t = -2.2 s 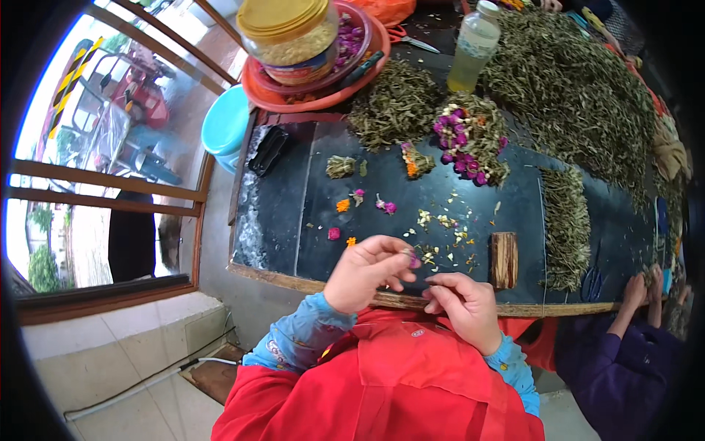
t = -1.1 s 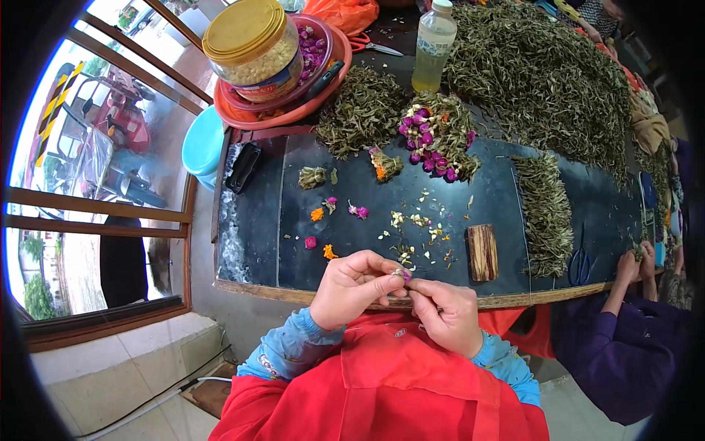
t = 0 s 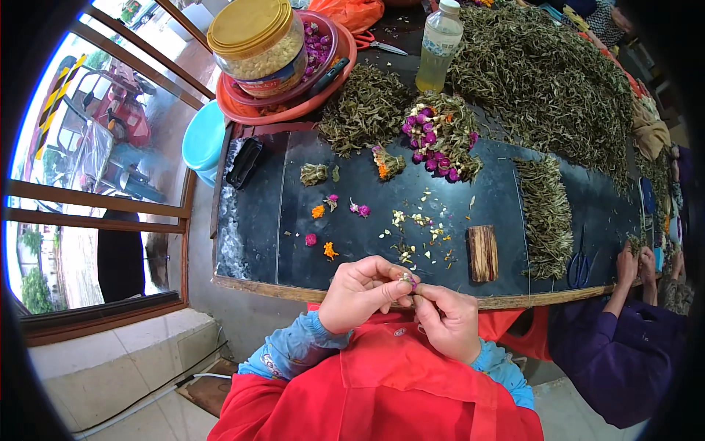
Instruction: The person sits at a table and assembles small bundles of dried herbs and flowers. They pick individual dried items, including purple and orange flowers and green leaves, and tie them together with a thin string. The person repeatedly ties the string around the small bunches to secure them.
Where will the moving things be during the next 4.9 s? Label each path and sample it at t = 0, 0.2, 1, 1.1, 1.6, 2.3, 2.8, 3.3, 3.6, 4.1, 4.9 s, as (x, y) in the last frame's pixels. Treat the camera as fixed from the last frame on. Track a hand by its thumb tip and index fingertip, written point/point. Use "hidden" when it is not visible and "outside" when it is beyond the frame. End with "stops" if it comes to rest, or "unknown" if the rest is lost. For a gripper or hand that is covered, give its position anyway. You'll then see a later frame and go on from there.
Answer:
purple dried flower: (412, 280) (412, 282) (425, 300) (426, 299) (431, 289) (426, 293) (425, 292) (425, 293) (427, 293) (432, 293) hidden
needle with thin white string: (420, 293) (425, 295) (441, 302) (456, 318) (455, 281) (448, 272) (446, 267) (439, 266) (439, 264) (444, 293) (420, 284)
small white flower bud: hidden hidden hidden hidden hidden (415, 260) (417, 267) (426, 278) hidden hidden hidden
left hand: (401, 284)/(401, 280) (404, 283)/(407, 276) (422, 310)/(427, 298) (413, 318)/(416, 308) (409, 247)/(409, 239) (405, 254)/(413, 250) (411, 265)/(415, 261) (420, 277)/(423, 275) (427, 288)/(432, 280) (398, 258)/(395, 252) (398, 263)/(404, 258)
right hand: (417, 300)/(413, 291) (415, 297)/(412, 291) (453, 304)/(460, 303) (502, 319)/(516, 318) (492, 295)/(487, 292) (431, 289)/(429, 279) (428, 292)/(427, 282) (429, 291)/(427, 285) (440, 285)/(443, 276) (468, 302)/(469, 292) (425, 295)/(425, 283)

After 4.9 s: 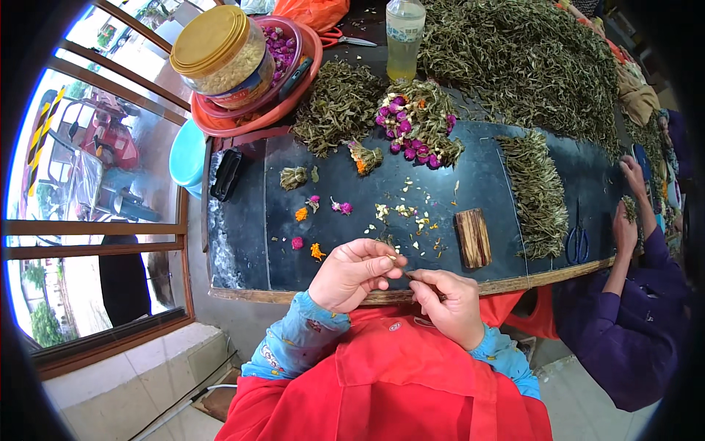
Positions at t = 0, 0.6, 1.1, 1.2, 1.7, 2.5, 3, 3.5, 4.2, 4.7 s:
tied leaf bundle with orange flower: (365, 159) (365, 159) (365, 159) (365, 159) (365, 159) (365, 159) (365, 159) (365, 159) (385, 198) (400, 230)
needle with thin white string: (409, 277) (422, 286) (433, 294) (438, 295) (431, 274) (410, 272) (410, 275) (418, 291) (415, 300) (416, 297)
small white flower bud: hidden hidden hidden hidden (379, 221) (399, 255) (398, 260) hidden hidden hidden
left hand: (384, 258)/(390, 252) (396, 270)/(401, 263) (411, 290)/(412, 281) (397, 256)/(395, 249) (373, 229)/(370, 224) (391, 257)/(399, 247) (392, 260)/(399, 256) (413, 279)/(415, 274) (361, 169)/(388, 153) (395, 237)/(405, 201)
right hand: (415, 287)/(414, 276) (412, 287)/(411, 277) (462, 298)/(466, 291) (467, 300)/(466, 289) (439, 285)/(434, 277) (422, 282)/(415, 271) (417, 284)/(414, 273) (421, 279)/(429, 263) (446, 280)/(447, 270) (428, 274)/(427, 264)

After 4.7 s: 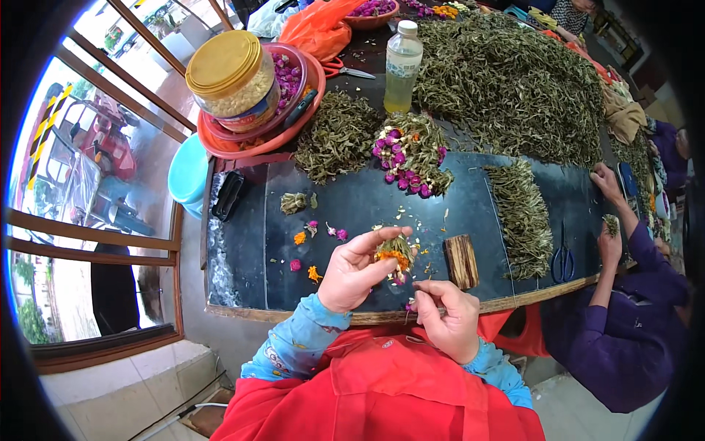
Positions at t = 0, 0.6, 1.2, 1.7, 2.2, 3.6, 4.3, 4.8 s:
purple dried flower: (410, 305) hidden hidden hidden hidden (411, 319) (412, 300) (413, 291)
tied leaf bundle with orange flower: (393, 254) (402, 263) (412, 286) (410, 290) (420, 304) (391, 292) (377, 321) (382, 319)
needle with thin white string: (408, 316) (409, 312) (409, 316) hidden hidden (405, 336) (397, 284) (390, 297)
left hand: (388, 261)/(398, 228) (396, 281)/(413, 266) (399, 297)/(420, 282) (398, 299)/(416, 284) (406, 312)/(427, 300) (399, 310)/(411, 280) (379, 330)/(386, 310) (382, 323)/(389, 302)
right hand: (419, 295)/(418, 286) (413, 296)/(414, 290) (417, 294)/(421, 292) (417, 301)/(416, 301) (420, 312)/(421, 308) (405, 297)/(408, 289) (386, 329)/(388, 321) (388, 321)/(391, 314)

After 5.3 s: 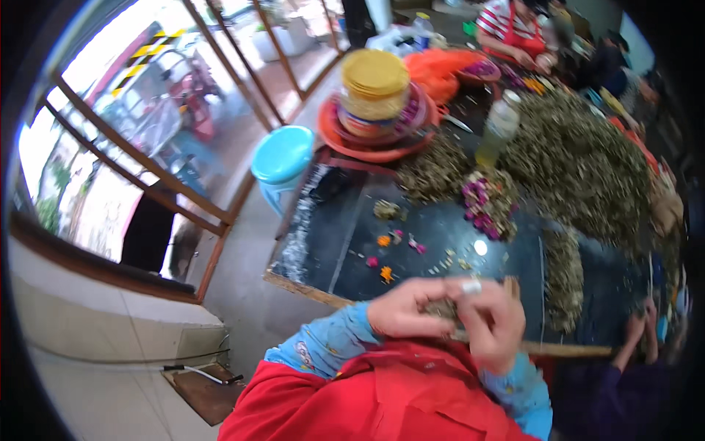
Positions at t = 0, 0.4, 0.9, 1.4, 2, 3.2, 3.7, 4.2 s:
purple dried flower: (452, 313) (436, 311) (471, 289) hidden hidden hidden (426, 312) (446, 317)
tied leaf bundle with orange flower: (441, 310) (454, 263) (454, 262) (448, 264) (447, 275) (454, 277) (445, 284) (454, 286)
needle with thin white string: (445, 317) (439, 323) (470, 312) (478, 240) (476, 248) (494, 264) (478, 268) (481, 266)
left hand: (448, 325)/(470, 297) (460, 275)/(470, 264) (455, 259)/(471, 252) (447, 257)/(458, 260) (444, 259)/(457, 277) (455, 277)/(460, 279) (443, 263)/(461, 284) (448, 266)/(464, 285)
right hand: (460, 304)/(462, 299) (474, 252)/(477, 251) (499, 211)/(494, 216) (506, 199)/(497, 202) (501, 198)/(491, 202) (534, 230)/(527, 230) (520, 239)/(511, 239) (514, 245)/(507, 244)

